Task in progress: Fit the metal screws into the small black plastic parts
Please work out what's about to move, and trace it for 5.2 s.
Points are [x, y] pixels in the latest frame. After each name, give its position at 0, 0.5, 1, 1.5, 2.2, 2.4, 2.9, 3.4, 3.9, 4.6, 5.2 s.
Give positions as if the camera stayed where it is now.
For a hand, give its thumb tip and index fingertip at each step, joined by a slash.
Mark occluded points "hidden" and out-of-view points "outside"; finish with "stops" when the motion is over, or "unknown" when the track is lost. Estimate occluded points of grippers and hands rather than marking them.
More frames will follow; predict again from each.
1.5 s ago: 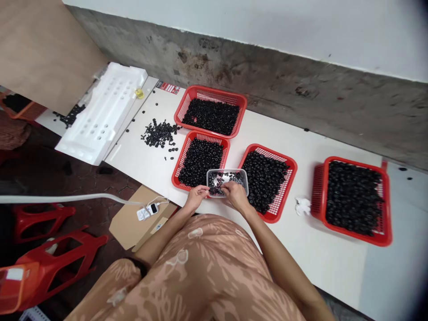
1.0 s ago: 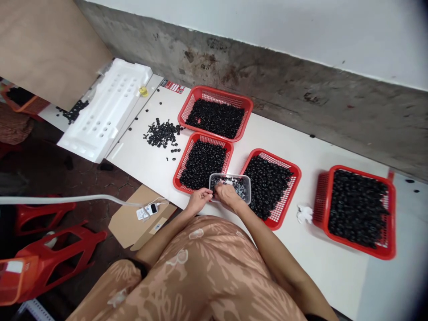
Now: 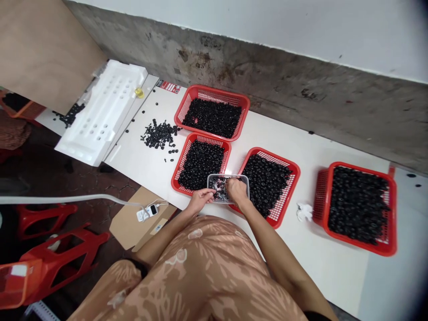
small black plastic part: [213, 193] [214, 194] [224, 190] [223, 189] [229, 193] [226, 193] [219, 190] [213, 188] [217, 188] [224, 198] [227, 198]
left hand: [214, 194]/[216, 192] [215, 194]/[216, 193] [223, 190]/[224, 188] [227, 190]/[226, 187] [228, 197]/[230, 193] [225, 198]/[226, 183] [222, 199]/[220, 181] [215, 187]/[215, 185] [219, 187]/[218, 190] [225, 200]/[225, 200] [226, 202]/[227, 193]
right hand: [227, 183]/[228, 185] [226, 184]/[227, 185] [228, 190]/[228, 189] [233, 191]/[235, 183] [236, 195]/[230, 191] [234, 196]/[228, 191] [226, 202]/[217, 192] [230, 186]/[229, 183] [224, 182]/[224, 182] [227, 200]/[218, 195] [231, 200]/[226, 197]

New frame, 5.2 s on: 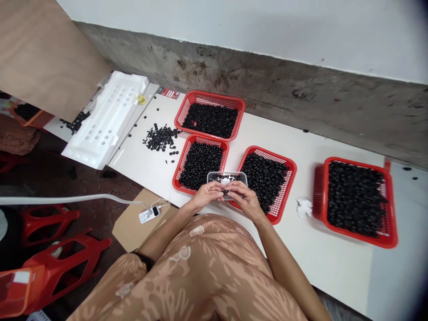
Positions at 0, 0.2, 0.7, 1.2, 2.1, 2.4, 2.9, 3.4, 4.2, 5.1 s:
left hand: [225, 194]/[226, 188] [225, 194]/[225, 183] [226, 191]/[225, 182] [228, 189]/[227, 183] [229, 188]/[229, 185] [229, 190]/[230, 188] [229, 195]/[231, 193] [229, 195]/[231, 189] [232, 194]/[232, 188] [232, 196]/[233, 196]
right hand: [229, 193]/[225, 190] [230, 193]/[226, 189] [231, 190]/[227, 186] [232, 189]/[228, 184] [230, 192]/[229, 183] [230, 194]/[228, 186] [234, 195]/[227, 191] [239, 192]/[235, 191] [232, 196]/[232, 188] [237, 195]/[228, 190]

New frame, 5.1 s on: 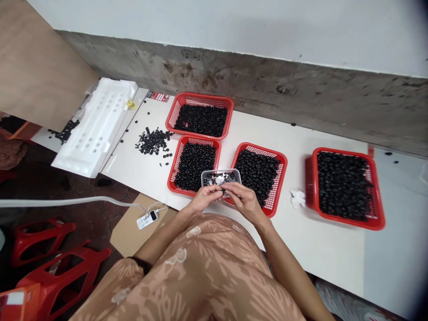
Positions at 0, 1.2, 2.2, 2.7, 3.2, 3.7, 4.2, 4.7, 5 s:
small black plastic part: [223, 191] [225, 193] [224, 193] [225, 200] [225, 202] [228, 205] [229, 202] [229, 206] [229, 208]
left hand: [224, 193]/[226, 193] [226, 196]/[226, 192] [225, 193]/[227, 193] [225, 201]/[224, 207] [226, 200]/[229, 204] [228, 203]/[231, 203] [231, 202]/[230, 204] [230, 208]/[229, 214] [230, 208]/[230, 214]
right hand: [229, 192]/[220, 188] [229, 192]/[223, 190] [221, 196]/[221, 187] [222, 203]/[220, 199] [226, 204]/[223, 199] [227, 206]/[225, 199] [226, 203]/[226, 196] [227, 209]/[223, 198] [227, 210]/[224, 199]

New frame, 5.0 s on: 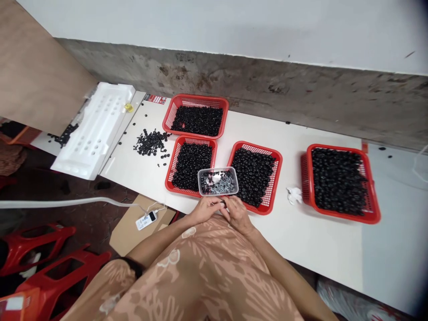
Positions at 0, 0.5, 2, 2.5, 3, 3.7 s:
left hand: [225, 204]/[225, 210] [225, 205]/[226, 210] [227, 201]/[225, 200] [228, 197]/[227, 197] [227, 199]/[227, 203] [224, 206]/[226, 211]
right hand: [222, 206]/[219, 195] [223, 209]/[220, 197] [231, 203]/[226, 200] [227, 200]/[227, 194] [222, 203]/[221, 196] [220, 209]/[218, 203]

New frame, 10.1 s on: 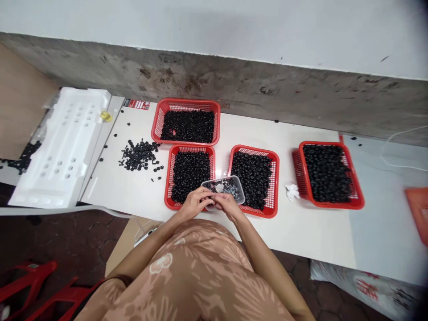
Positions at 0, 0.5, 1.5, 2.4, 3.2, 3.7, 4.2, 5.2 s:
left hand: [212, 200]/[216, 195] [211, 203]/[210, 200] [215, 197]/[216, 193] [216, 196]/[219, 198] [221, 200]/[220, 204] [222, 204]/[222, 201] [217, 206]/[217, 196] [208, 204]/[209, 200]
right hand: [212, 196]/[209, 200] [230, 182]/[228, 180] [221, 191]/[221, 192] [221, 194]/[220, 201] [232, 196]/[230, 192] [229, 199]/[227, 196] [219, 207]/[213, 199] [214, 189]/[216, 190]

